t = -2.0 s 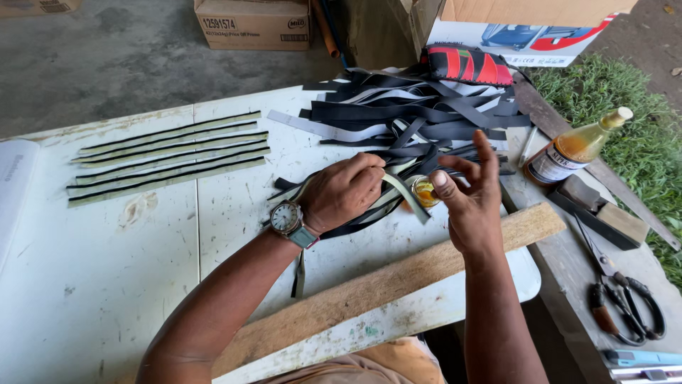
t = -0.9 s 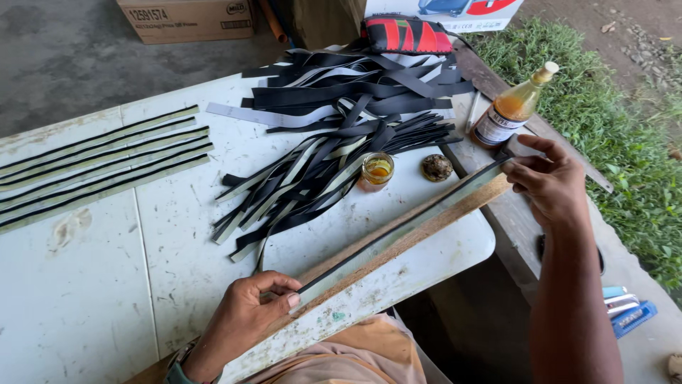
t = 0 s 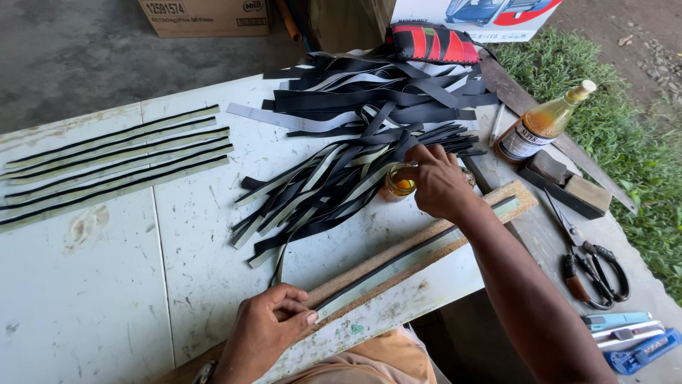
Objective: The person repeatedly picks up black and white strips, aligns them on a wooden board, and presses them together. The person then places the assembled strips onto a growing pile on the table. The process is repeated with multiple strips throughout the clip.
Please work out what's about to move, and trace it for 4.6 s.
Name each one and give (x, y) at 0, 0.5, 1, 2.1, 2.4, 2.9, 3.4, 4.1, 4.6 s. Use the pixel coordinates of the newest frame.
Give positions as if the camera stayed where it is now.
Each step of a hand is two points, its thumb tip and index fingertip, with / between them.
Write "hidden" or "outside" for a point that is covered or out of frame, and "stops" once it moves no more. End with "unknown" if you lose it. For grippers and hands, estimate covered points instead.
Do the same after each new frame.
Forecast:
left hand: (314, 313)/(306, 299) (312, 311)/(308, 289) (312, 312)/(301, 295) (308, 313)/(308, 305) (310, 318)/(308, 307) (311, 315)/(309, 299) (310, 310)/(304, 291) (312, 310)/(304, 289) (311, 305)/(303, 285)
right hand: (426, 179)/(396, 180) (448, 205)/(415, 193) (527, 249)/(517, 197) (457, 266)/(436, 234) (440, 197)/(410, 180) (445, 201)/(409, 189) (459, 297)/(454, 226) (405, 331)/(393, 254) (418, 209)/(416, 191)

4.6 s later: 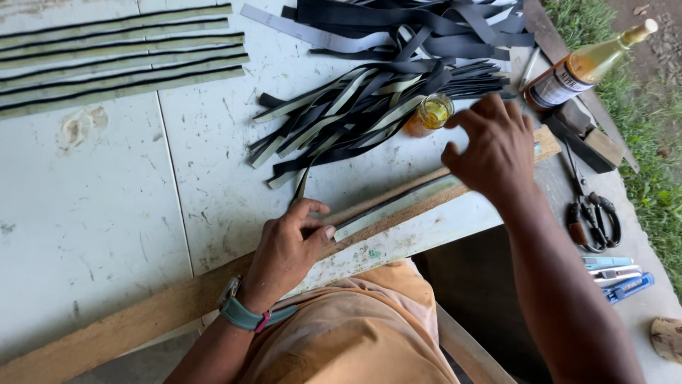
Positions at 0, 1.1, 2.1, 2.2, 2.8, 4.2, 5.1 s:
left hand: (332, 229)/(324, 209) (335, 228)/(325, 202) (329, 240)/(324, 221) (329, 240)/(324, 226) (316, 233)/(315, 225) (325, 240)/(322, 227) (347, 241)/(332, 184)
right hand: (450, 146)/(451, 126) (382, 284)/(373, 204) (447, 152)/(452, 128) (448, 137)/(451, 115) (380, 287)/(363, 234) (424, 239)/(410, 210) (429, 222)/(413, 190)

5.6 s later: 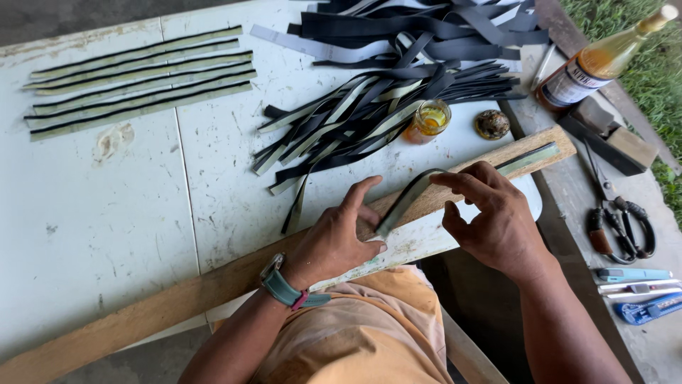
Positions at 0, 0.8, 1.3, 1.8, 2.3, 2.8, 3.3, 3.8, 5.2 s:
pale green strip with black edge: (439, 173) (457, 162) (433, 180) (427, 200) (418, 201) (417, 202) (422, 190) (220, 147) (139, 107)
left hand: (384, 250)/(374, 176) (394, 237)/(383, 189) (329, 246)/(322, 228) (316, 251)/(319, 234) (307, 254)/(299, 234) (309, 253)/(299, 234) (310, 248)/(301, 226) (116, 164)/(95, 143) (6, 138)/outside
right hand: (448, 211)/(435, 178) (474, 195)/(463, 162) (460, 130)/(426, 119) (455, 123)/(426, 125) (462, 199)/(444, 145) (415, 266)/(394, 200) (361, 249)/(337, 194) (319, 147)/(292, 102) (270, 110)/(242, 55)

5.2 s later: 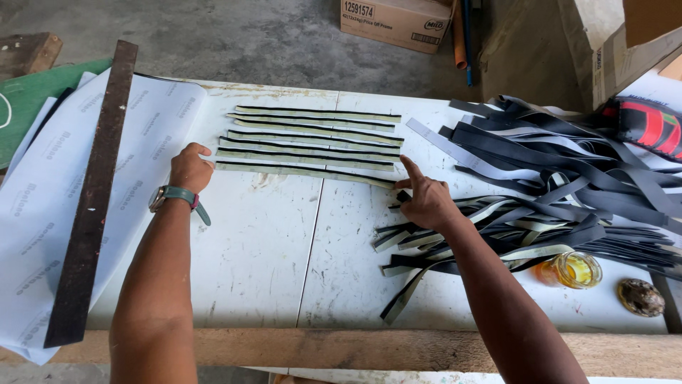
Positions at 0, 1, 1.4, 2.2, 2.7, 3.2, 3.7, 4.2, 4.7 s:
pale green strip with black edge: hidden hidden hidden hidden hidden hidden outside (647, 339) (578, 355)
left hand: (206, 162)/(206, 153) outside/(417, 383) outside/(455, 382) (388, 200)/(385, 193) (546, 195)/(543, 178) (574, 184)/(571, 181) outside (482, 323)/(486, 305) (442, 351)/(435, 339)
right hand: (415, 211)/(407, 157) (453, 204)/(456, 157) (565, 217)/(582, 167) (625, 214)/(661, 162) (672, 255)/outside (676, 267)/outside outside outside outside

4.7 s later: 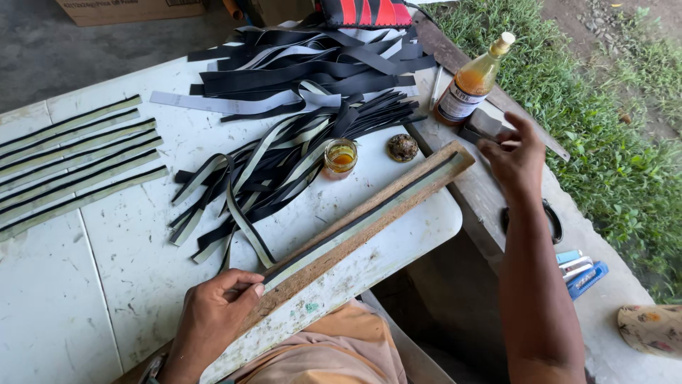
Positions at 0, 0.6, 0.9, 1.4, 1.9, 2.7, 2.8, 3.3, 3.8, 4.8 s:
pale green strip with black edge: (364, 222) (354, 231) (353, 232) (359, 223) (372, 233) (364, 231) (364, 231) (354, 236) (360, 233) (359, 233)
left hand: (263, 289)/(259, 282) (261, 308)/(262, 297) (264, 306)/(265, 296) (265, 303)/(265, 293) (264, 307)/(262, 300) (257, 304)/(258, 299) (257, 302)/(258, 299) (254, 299)/(257, 292) (261, 307)/(261, 287) (257, 302)/(254, 281)
right hand: (478, 147)/(502, 116) (365, 161)/(338, 163) (381, 167)/(347, 163) (458, 176)/(453, 133) (467, 183)/(469, 149) (458, 202)/(445, 167) (453, 209)/(436, 174) (401, 217)/(377, 195) (366, 161)/(339, 165) (418, 274)/(389, 206)

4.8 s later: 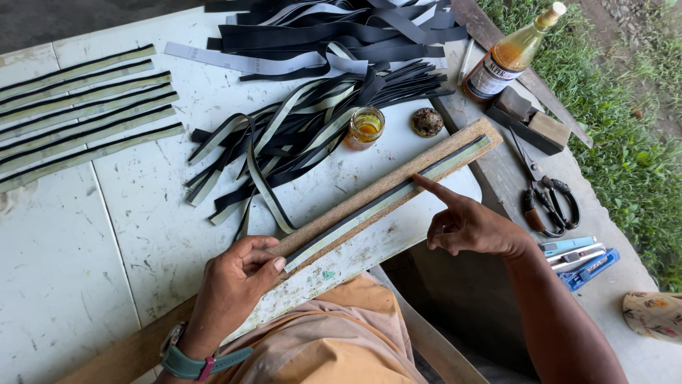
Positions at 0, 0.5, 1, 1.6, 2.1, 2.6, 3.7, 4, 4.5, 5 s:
left hand: (282, 262)/(277, 243) (282, 259)/(275, 241) (283, 257)/(280, 239) (283, 255)/(278, 235) (283, 251)/(276, 232) (281, 248)/(281, 237) (279, 260)/(273, 234) (280, 258)/(273, 232) (269, 246)/(262, 226) (285, 256)/(278, 244)
right hand: (441, 244)/(415, 177) (403, 264)/(378, 198) (390, 152)/(384, 130) (382, 293)/(370, 203) (363, 286)/(339, 214) (398, 192)/(391, 157) (386, 294)/(349, 212) (357, 296)/(323, 219) (326, 300)/(292, 243) (346, 269)/(321, 223)

